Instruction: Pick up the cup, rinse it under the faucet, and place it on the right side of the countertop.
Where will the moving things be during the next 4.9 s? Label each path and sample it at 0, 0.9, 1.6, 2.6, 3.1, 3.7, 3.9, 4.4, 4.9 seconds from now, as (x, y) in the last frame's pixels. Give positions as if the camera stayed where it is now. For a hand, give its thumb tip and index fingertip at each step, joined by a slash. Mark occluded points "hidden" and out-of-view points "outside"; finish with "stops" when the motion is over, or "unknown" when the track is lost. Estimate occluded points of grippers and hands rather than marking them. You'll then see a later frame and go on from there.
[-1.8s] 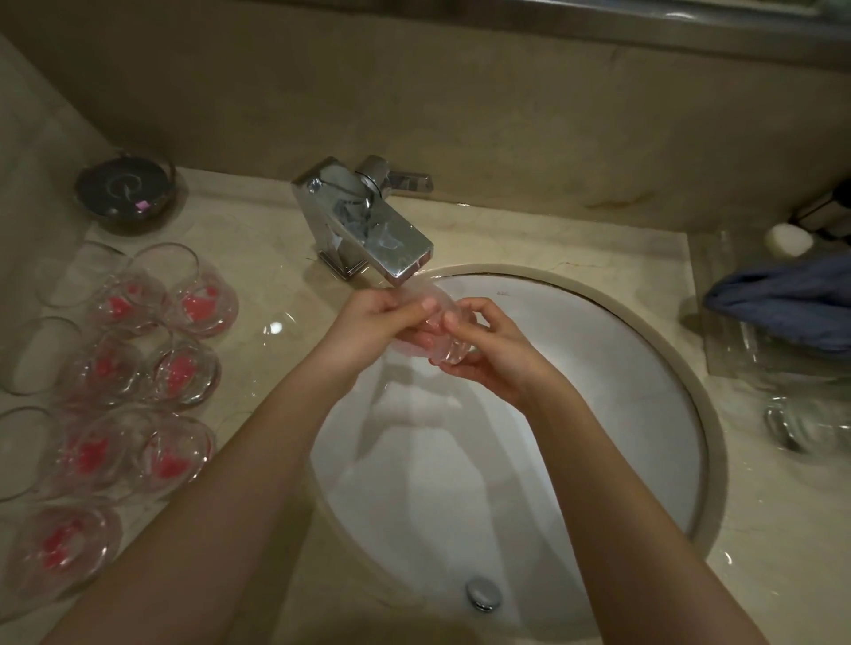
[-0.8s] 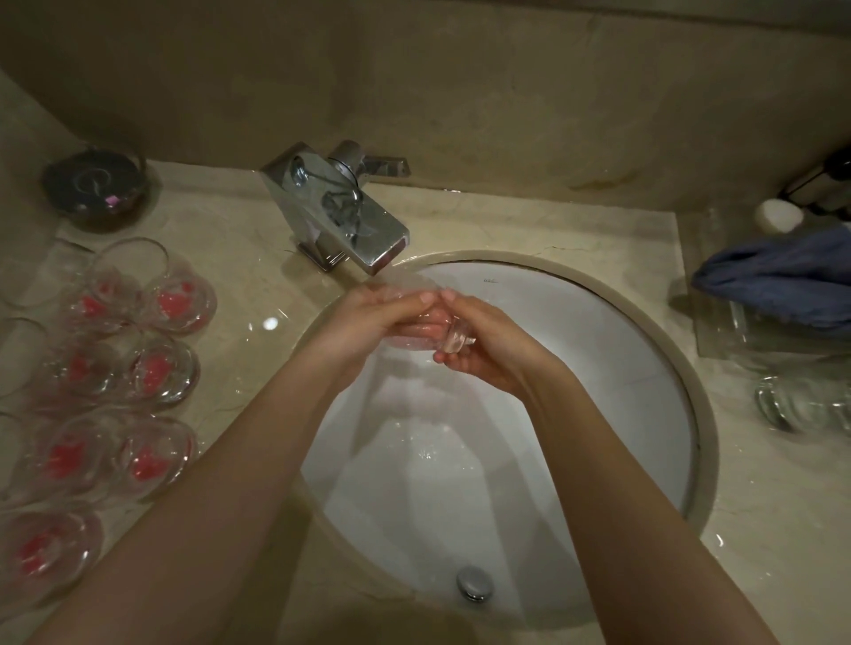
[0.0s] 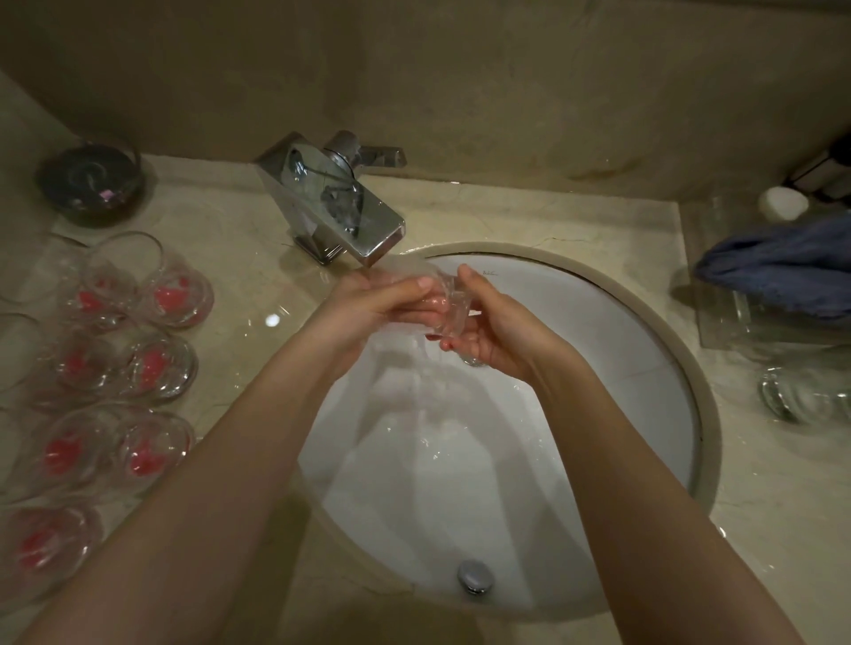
clear glass cup: (423, 298) (420, 311) (410, 312) (396, 320) (397, 318) (411, 315) (413, 323) (398, 325) (402, 341)
left hand: (437, 284)/(442, 263) (425, 291)/(445, 290) (428, 271)/(399, 248) (381, 270)/(386, 258) (379, 260)/(393, 268) (413, 281)/(426, 300) (422, 316)/(410, 302) (422, 328)/(392, 294) (420, 341)/(397, 312)
right hand: (450, 274)/(428, 304) (428, 320)/(436, 294) (418, 283)/(419, 308) (389, 265)/(370, 313) (398, 271)/(371, 302) (438, 274)/(379, 303) (445, 283)/(389, 309) (426, 184)/(426, 175) (386, 182)/(389, 170)

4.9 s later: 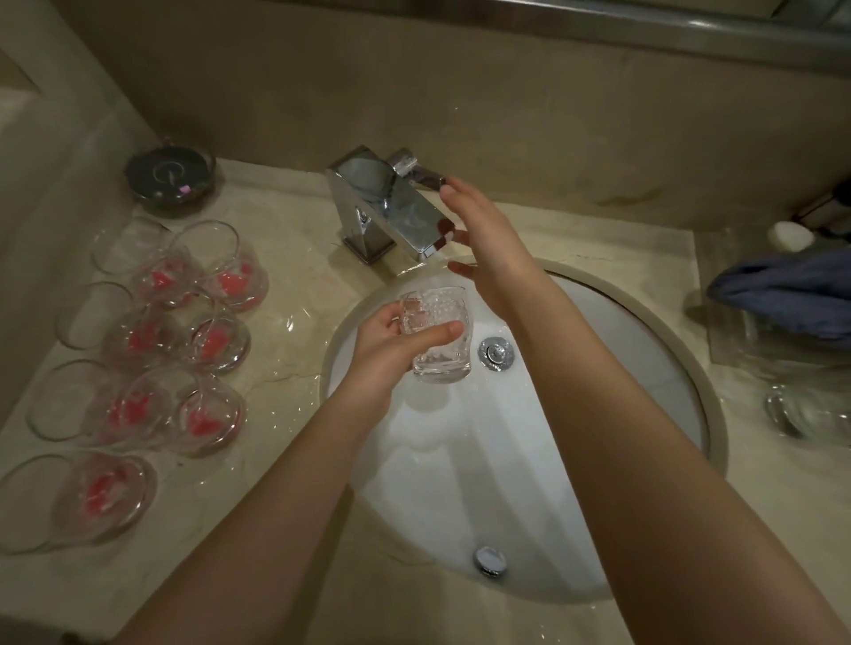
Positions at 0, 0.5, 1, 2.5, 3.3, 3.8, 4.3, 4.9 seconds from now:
clear glass cup: (437, 334) (463, 425) (464, 455) (824, 569) outside outside outside hidden
left hand: (455, 334)/(434, 308) (477, 372)/(482, 417) (485, 401)/(488, 458) (844, 640)/(830, 498) outside outside outside outside
right hand: (439, 191)/(438, 182) (461, 361)/(469, 416) (472, 396)/(476, 456) outside outside outside outside outside

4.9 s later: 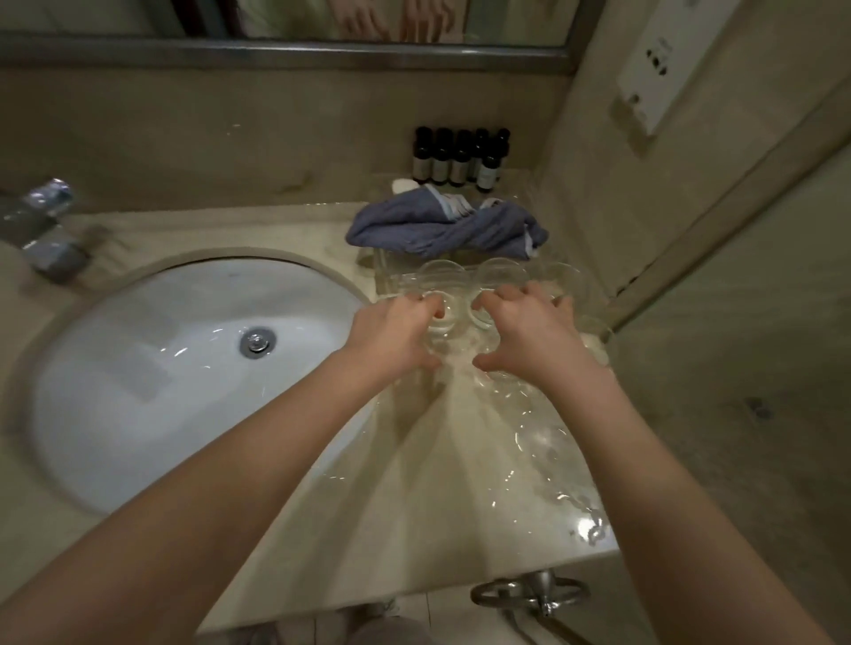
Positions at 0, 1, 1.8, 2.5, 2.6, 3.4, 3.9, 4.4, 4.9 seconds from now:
clear glass cup: hidden hidden outside (16, 315) (24, 306) (65, 291) (69, 283) (98, 285) (93, 290)
chrome faucet handle: (56, 199) (56, 199) (56, 199) (56, 199) (56, 199) (76, 189) stops
left hand: (442, 355)/(438, 305) outside outside (71, 326)/(62, 285) (67, 313)/(74, 277) (113, 292)/(102, 262) (112, 287)/(110, 261) (113, 286)/(119, 280) (118, 279)/(140, 285)
right hand: (474, 357)/(475, 300) outside outside (104, 208)/(125, 204) (87, 199)/(106, 194) (107, 185)/(101, 182) (131, 222)/(143, 236) (158, 270)/(146, 296) (129, 273)/(132, 289)

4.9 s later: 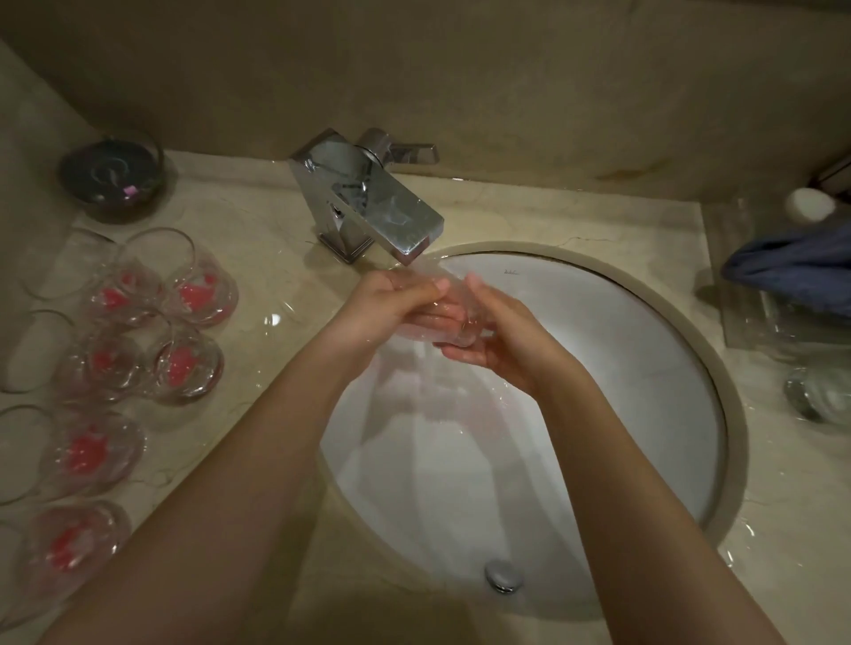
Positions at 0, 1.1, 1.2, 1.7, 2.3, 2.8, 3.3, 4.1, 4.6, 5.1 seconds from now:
clear glass cup: (439, 306) (438, 300) (441, 297) (440, 301) (453, 301) (449, 302) (449, 307) (432, 313) (433, 329) (432, 327)
left hand: (444, 286)/(459, 293) (439, 281)/(451, 284) (440, 281)/(450, 285) (437, 278)/(447, 288) (457, 287)/(477, 286) (455, 290)/(469, 289) (471, 293)/(472, 301) (418, 265)/(413, 265) (413, 281)/(422, 285) (404, 283)/(436, 292)
right hand: (457, 280)/(437, 291) (455, 279)/(442, 287) (473, 263)/(443, 311) (457, 293)/(450, 283) (470, 268)/(444, 303) (455, 295)/(451, 285) (486, 269)/(456, 305) (450, 263)/(407, 293) (427, 276)/(426, 308) (434, 267)/(417, 306)

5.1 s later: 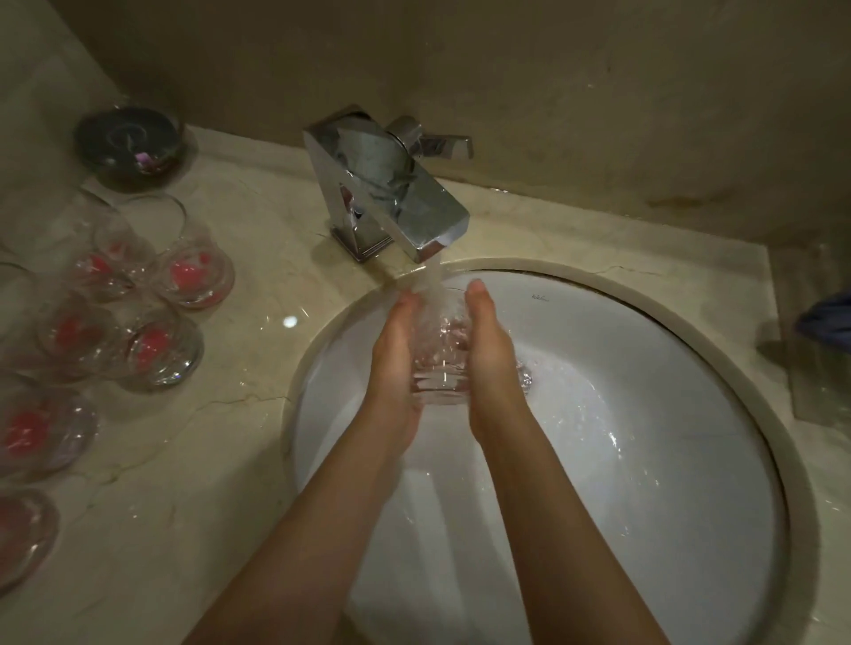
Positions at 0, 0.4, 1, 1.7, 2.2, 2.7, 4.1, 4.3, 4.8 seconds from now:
clear glass cup: (441, 346) (441, 341) (443, 342) (435, 334) (433, 321) (433, 326) (412, 350) (403, 346) (413, 362)
left hand: (417, 292)/(452, 307) (417, 288)/(438, 300) (428, 273)/(443, 284) (424, 274)/(454, 299) (433, 272)/(448, 297) (432, 272)/(465, 298) (440, 343)/(428, 310) (436, 341)/(422, 307) (439, 340)/(422, 315)
right hand: (453, 277)/(429, 320) (431, 280)/(435, 318) (445, 271)/(446, 309) (441, 271)/(442, 310) (462, 269)/(422, 299) (467, 274)/(445, 300) (473, 135)/(489, 130) (450, 126)/(462, 118) (463, 193)/(477, 182)

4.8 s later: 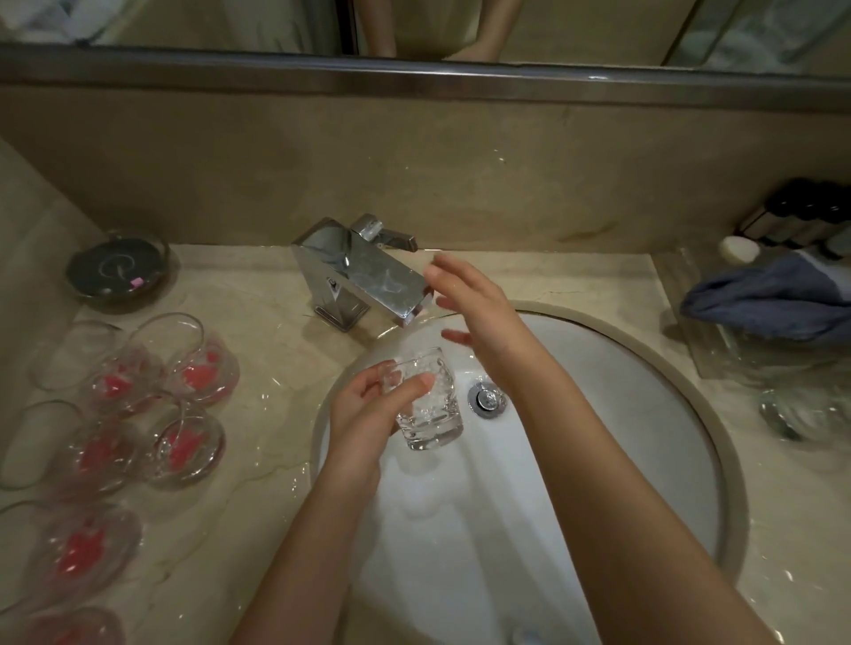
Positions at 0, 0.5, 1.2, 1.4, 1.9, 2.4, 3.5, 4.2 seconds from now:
clear glass cup: (424, 400) (470, 449) (653, 471) (772, 500) outside outside (840, 491) (840, 491)
left hand: (427, 381)/(408, 365) (463, 396)/(476, 437) (708, 482)/(671, 412) (824, 562)/(812, 441) outside outside (370, 502)/(366, 410) (120, 516)/(124, 430)
right hand: (424, 269)/(429, 255) (469, 397)/(469, 425) (697, 489)/(679, 423) (840, 550)/(811, 449) outside outside (425, 499)/(411, 392) (164, 513)/(168, 413)

